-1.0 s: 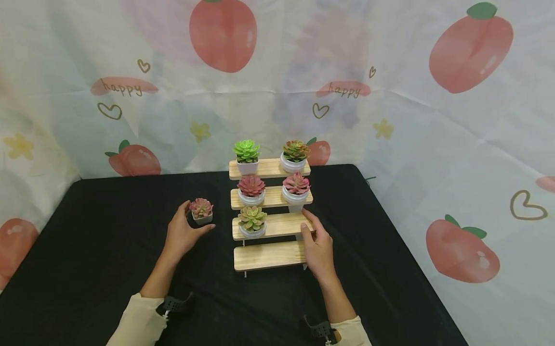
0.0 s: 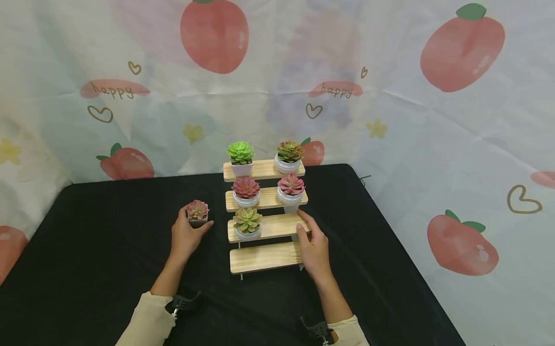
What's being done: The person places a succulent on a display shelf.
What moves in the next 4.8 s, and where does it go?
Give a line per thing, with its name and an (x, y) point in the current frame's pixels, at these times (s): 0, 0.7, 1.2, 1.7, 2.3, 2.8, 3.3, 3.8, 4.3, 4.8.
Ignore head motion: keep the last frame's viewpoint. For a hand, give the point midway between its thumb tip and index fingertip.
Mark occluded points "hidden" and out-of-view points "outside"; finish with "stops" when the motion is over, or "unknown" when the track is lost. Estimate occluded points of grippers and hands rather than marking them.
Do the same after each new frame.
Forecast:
pink succulent in square white pot: (198, 212) (198, 213) (197, 214) (196, 217) (194, 222) (194, 225) (199, 234) (204, 242) (214, 248) (225, 257)
left hand: (211, 213) (211, 212) (210, 213) (210, 216) (209, 221) (209, 225) (217, 234) (222, 241) (232, 248) (243, 256)

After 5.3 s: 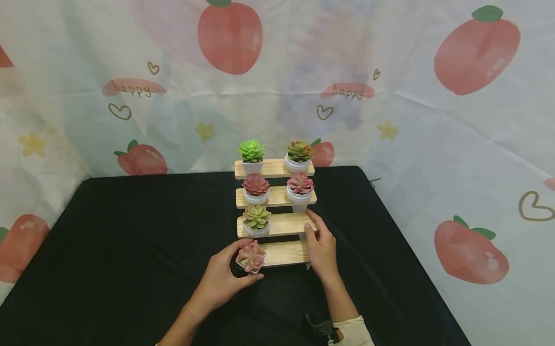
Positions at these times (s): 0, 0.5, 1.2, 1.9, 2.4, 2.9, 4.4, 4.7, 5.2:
pink succulent in square white pot: (251, 257) (265, 260) (283, 250) (300, 235) (302, 226) (302, 222) stops
left hand: (269, 257) (281, 260) (299, 252) (312, 237) (315, 227) (313, 223) (314, 219) (313, 219) (307, 227)

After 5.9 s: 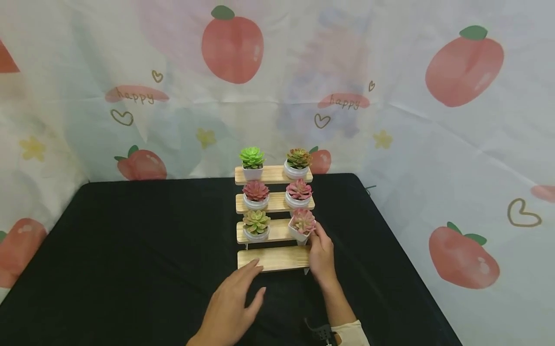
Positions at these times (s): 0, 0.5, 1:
left hand: (273, 276) (187, 259) (206, 244)

